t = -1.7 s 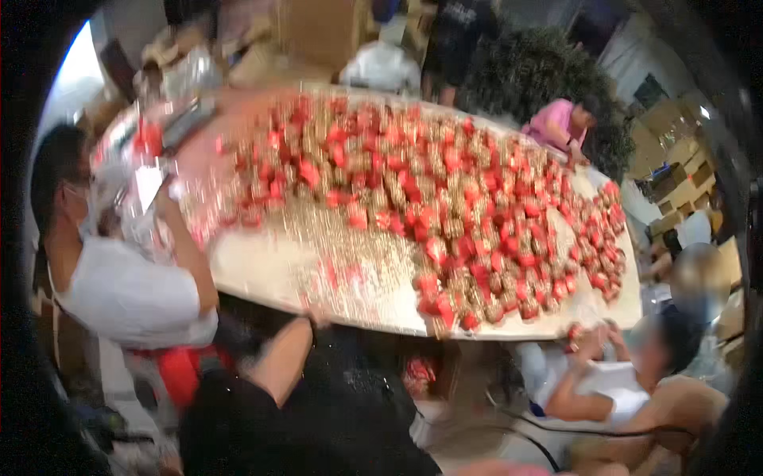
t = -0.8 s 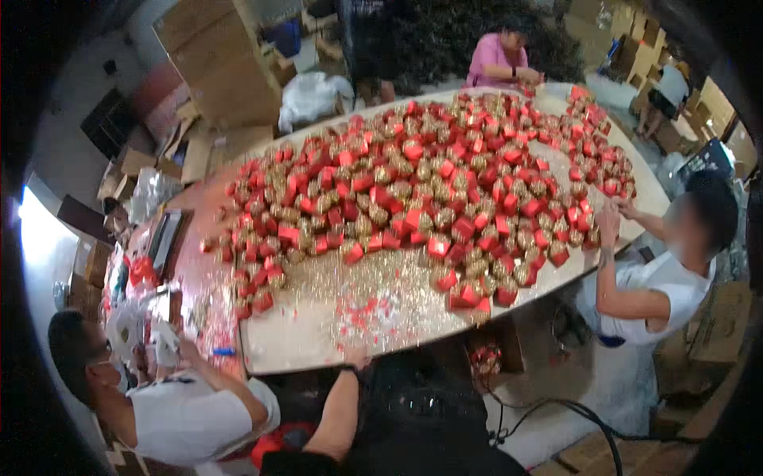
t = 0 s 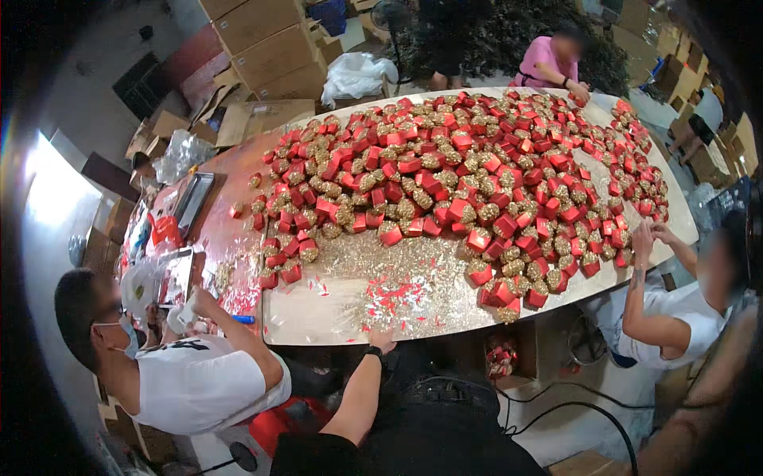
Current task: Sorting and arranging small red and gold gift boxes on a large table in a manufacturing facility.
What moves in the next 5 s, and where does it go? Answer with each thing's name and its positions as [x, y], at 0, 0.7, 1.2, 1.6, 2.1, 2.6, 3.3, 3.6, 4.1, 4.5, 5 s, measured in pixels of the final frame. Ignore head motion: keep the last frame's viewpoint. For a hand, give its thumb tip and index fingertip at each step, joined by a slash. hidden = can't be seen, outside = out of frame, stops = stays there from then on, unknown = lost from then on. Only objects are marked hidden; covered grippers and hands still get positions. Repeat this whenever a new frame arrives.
left hand: [398, 341]/[392, 329] [451, 312]/[449, 292] [449, 288]/[446, 283] [445, 276]/[439, 282] [388, 272]/[389, 271] [376, 334]/[376, 339] [384, 334]/[386, 335] [378, 311]/[374, 305] [397, 272]/[404, 278] [369, 269]/[383, 271] [366, 323]/[363, 318]
right hand: [657, 249]/[653, 232] [400, 223]/[399, 216] [459, 204]/[457, 204] [409, 222]/[411, 215] [419, 242]/[417, 249] [445, 318]/[442, 328] [410, 325]/[408, 329] [445, 291]/[446, 286] [403, 287]/[411, 277] [403, 273]/[407, 276] [413, 269]/[415, 264]

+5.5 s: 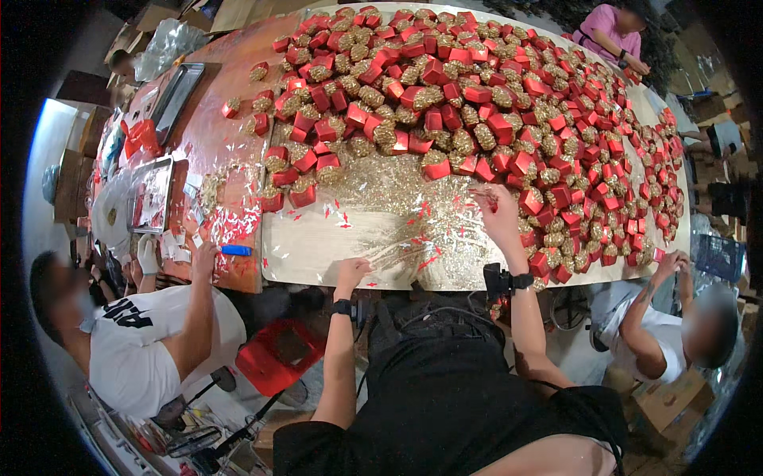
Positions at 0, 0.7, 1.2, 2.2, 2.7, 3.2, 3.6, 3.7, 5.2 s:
clear plastic sheet covered with gold glitter and paper scraps: [408, 223] [400, 228] [410, 230] [401, 228] [395, 228] [398, 235] [391, 245] [388, 245] [370, 248]
left hand: [368, 266]/[368, 264] [371, 284]/[362, 275] [370, 277]/[363, 275] stops
right hand: [480, 196]/[481, 189] [489, 189]/[491, 182] [491, 193]/[494, 185] [464, 227]/[484, 190] [429, 235]/[436, 205] [454, 214]/[453, 203] [480, 207]/[482, 194] [489, 206]/[492, 192] [482, 196]/[478, 186]

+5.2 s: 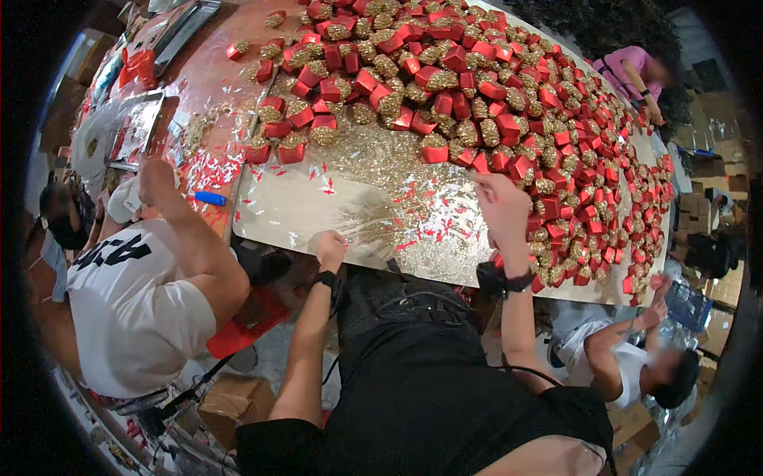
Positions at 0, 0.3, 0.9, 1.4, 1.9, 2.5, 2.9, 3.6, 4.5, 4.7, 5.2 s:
clear plastic sheet covered with gold glitter and paper scraps: [399, 206] [394, 207] [393, 205] [395, 207] [398, 208] [398, 204] [402, 206] [385, 201] [400, 203] stops
left hand: [340, 245]/[337, 242] [344, 246]/[335, 242] [347, 242]/[339, 240] [347, 241]/[339, 239] [348, 244]/[339, 242] [348, 241]/[339, 238] [351, 242]/[341, 239] [323, 182]/[314, 181] [361, 248]/[358, 249] [359, 218]/[360, 217] [349, 190]/[334, 169]
right hand: [482, 189]/[480, 178] [459, 187]/[457, 177] [435, 220]/[430, 204] [462, 198]/[459, 193] [473, 195]/[473, 190] [481, 189]/[480, 182] [484, 185]/[485, 172] [478, 268]/[472, 254] [440, 220]/[433, 221] [470, 213]/[467, 205] [443, 190]/[447, 172]

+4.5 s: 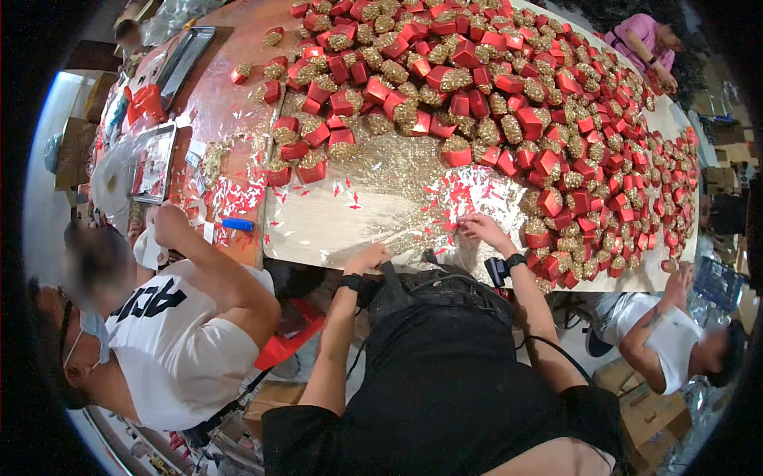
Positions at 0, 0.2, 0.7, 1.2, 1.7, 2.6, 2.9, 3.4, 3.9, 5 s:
left hand: [392, 257]/[390, 257] [387, 229]/[387, 227] [373, 202]/[355, 182] [424, 224]/[411, 199] [397, 212]/[370, 189] [400, 253]/[387, 203] [418, 245]/[416, 194] [401, 253]/[400, 207] stops
right hand: [468, 222]/[461, 223] [499, 211]/[495, 203] [469, 190]/[471, 171] [449, 198]/[448, 178] [481, 226]/[501, 208] [449, 218]/[441, 212] [472, 205]/[466, 198] [488, 205]/[488, 200] [509, 177]/[510, 172] [506, 181]/[501, 183]

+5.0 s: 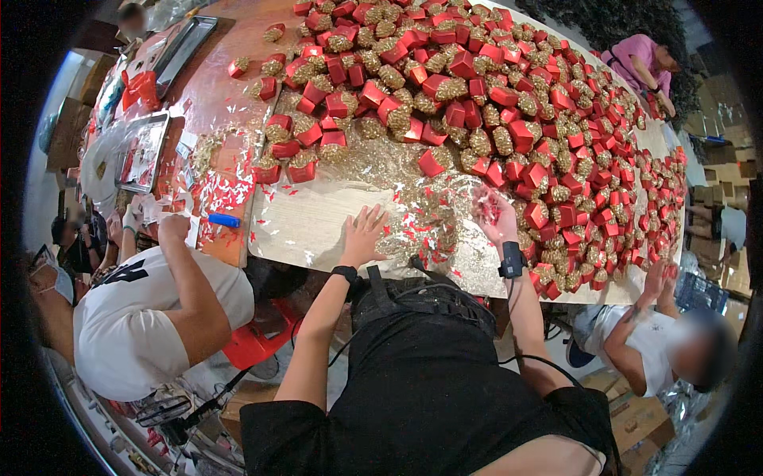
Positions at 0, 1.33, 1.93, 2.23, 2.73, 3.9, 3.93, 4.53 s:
clear plastic sheet covered with gold glitter and paper scraps: [423, 218] [419, 208] [394, 208] [400, 200] [406, 200] [417, 205] stops
left hand: [382, 260]/[384, 214] [393, 245]/[388, 212] [365, 262]/[360, 245] [388, 241]/[386, 223] [428, 254]/[430, 232] [381, 222]/[377, 202] [384, 227]/[382, 207] [395, 242]/[379, 205]
right hand: [493, 192]/[488, 194] [611, 301]/[634, 295] [402, 248]/[386, 220] [453, 261]/[442, 220] [443, 235]/[440, 231] [458, 260]/[454, 237] stops

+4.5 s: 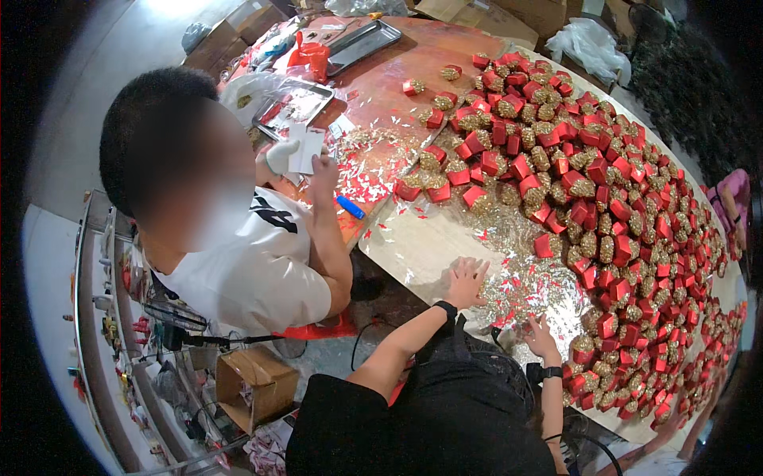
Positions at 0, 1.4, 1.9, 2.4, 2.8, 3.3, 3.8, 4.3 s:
right hand: [524, 339]/[530, 316] [530, 318]/[526, 308] [551, 321]/[560, 302] [567, 319]/[570, 303] [590, 314]/[569, 291] [583, 304]/[565, 285] [511, 312]/[541, 290] [581, 308]/[563, 295]

